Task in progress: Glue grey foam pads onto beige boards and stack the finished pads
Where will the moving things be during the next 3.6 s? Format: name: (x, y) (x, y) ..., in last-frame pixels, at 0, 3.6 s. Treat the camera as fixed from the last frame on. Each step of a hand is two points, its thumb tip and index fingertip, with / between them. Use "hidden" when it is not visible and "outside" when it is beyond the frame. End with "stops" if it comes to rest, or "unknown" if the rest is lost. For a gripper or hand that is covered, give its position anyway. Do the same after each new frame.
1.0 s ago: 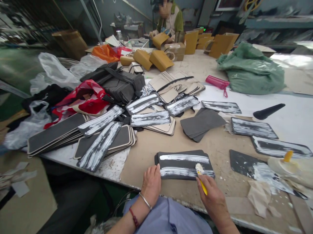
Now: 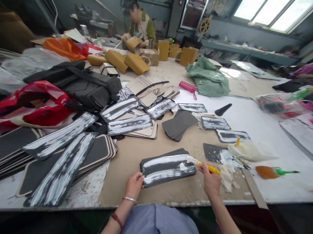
grey foam pad: (169, 168) (203, 134)

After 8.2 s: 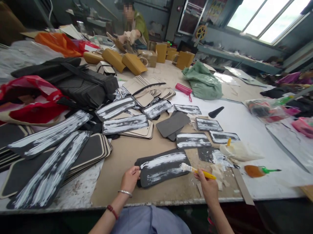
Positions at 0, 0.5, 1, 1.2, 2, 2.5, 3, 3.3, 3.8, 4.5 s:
yellow-handled glue brush: (198, 172) (159, 183) (163, 178) (161, 175) (205, 168) (198, 175) (192, 166) (192, 168) (201, 167) (232, 232)
grey foam pad: (164, 167) (165, 165) (166, 166) (166, 166) (165, 168) (165, 168) (166, 166) (165, 167) (165, 167) (173, 168)
left hand: (141, 171)/(141, 170) (141, 172)/(142, 170) (141, 173)/(141, 171) (140, 173)/(141, 171) (140, 172)/(141, 172) (138, 172)/(140, 175) (142, 173)/(145, 175) (141, 173)/(143, 172) (140, 172)/(142, 173) (154, 161)/(156, 159)
right hand: (201, 170)/(201, 171) (160, 181)/(161, 181) (159, 175)/(160, 175) (160, 174)/(161, 173) (203, 165)/(202, 165) (195, 173)/(195, 172) (189, 168)/(189, 166) (188, 168)/(187, 166) (201, 164)/(200, 165) (230, 224)/(224, 219)

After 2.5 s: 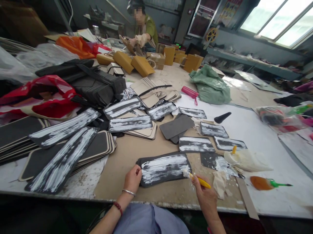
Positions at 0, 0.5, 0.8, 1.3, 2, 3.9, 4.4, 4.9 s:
yellow-handled glue brush: (198, 179) (192, 170) (192, 172) (202, 172) outside hidden outside outside
grey foam pad: (165, 169) (167, 168) (165, 169) (165, 168) (173, 170) (294, 197) stops
left hand: (139, 171)/(141, 174) (142, 172)/(145, 175) (141, 172)/(143, 171) (140, 171)/(143, 173) (155, 161)/(157, 159) (252, 196)/(252, 196) unknown
right hand: (195, 177)/(195, 176) (189, 171)/(189, 169) (188, 171)/(187, 169) (202, 169)/(201, 169) (228, 232)/(222, 227) unknown

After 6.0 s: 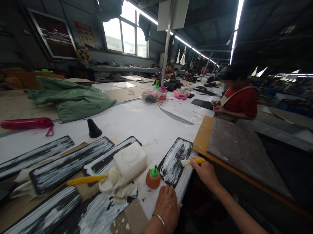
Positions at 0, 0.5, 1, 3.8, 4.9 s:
yellow-handled glue brush: (193, 161) (185, 157) (197, 155) hidden hidden
left hand: (180, 204)/(176, 191) (183, 206)/(177, 192) (187, 210)/(176, 192) unknown
right hand: (193, 158)/(191, 159) (183, 154)/(182, 156) (197, 154)/(195, 154) unknown

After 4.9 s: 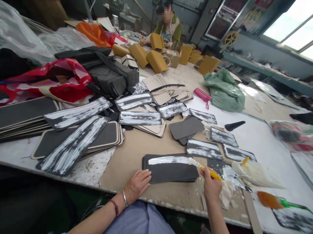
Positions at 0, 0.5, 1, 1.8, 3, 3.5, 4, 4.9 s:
yellow-handled glue brush: (206, 170) (169, 184) (213, 184) (199, 176) (196, 169) (194, 178) (178, 182) (202, 186)
left hand: (148, 183)/(153, 178) (141, 179)/(150, 179) (141, 182)/(150, 179) (141, 184)/(150, 179) (145, 182)/(149, 179) (143, 182)/(150, 179) (141, 183)/(149, 179) (148, 182)/(148, 185)
right hand: (206, 167)/(206, 168) (171, 183)/(170, 182) (213, 182)/(212, 182) (197, 178)/(198, 175) (196, 167)/(195, 167) (194, 176)/(194, 174) (180, 181)/(179, 180) (202, 189)/(200, 183)

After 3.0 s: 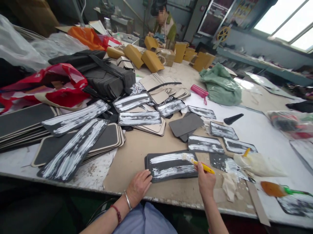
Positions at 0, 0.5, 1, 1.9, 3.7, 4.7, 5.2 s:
yellow-handled glue brush: (199, 164) (197, 173) (182, 178) (205, 180) (216, 181) hidden hidden
grey foam pad: (173, 166) (173, 166) (173, 166) (173, 166) (171, 167) (169, 163) (122, 162)
left hand: (149, 181)/(153, 178) (146, 182)/(153, 177) (144, 182)/(152, 177) (152, 181)/(152, 184) (151, 177)/(146, 176) (143, 173)/(140, 176) (96, 193)/(94, 192)
right hand: (198, 162)/(198, 162) (197, 170)/(196, 169) (183, 177)/(183, 176) (206, 182)/(203, 178) (218, 179)/(215, 179) unknown

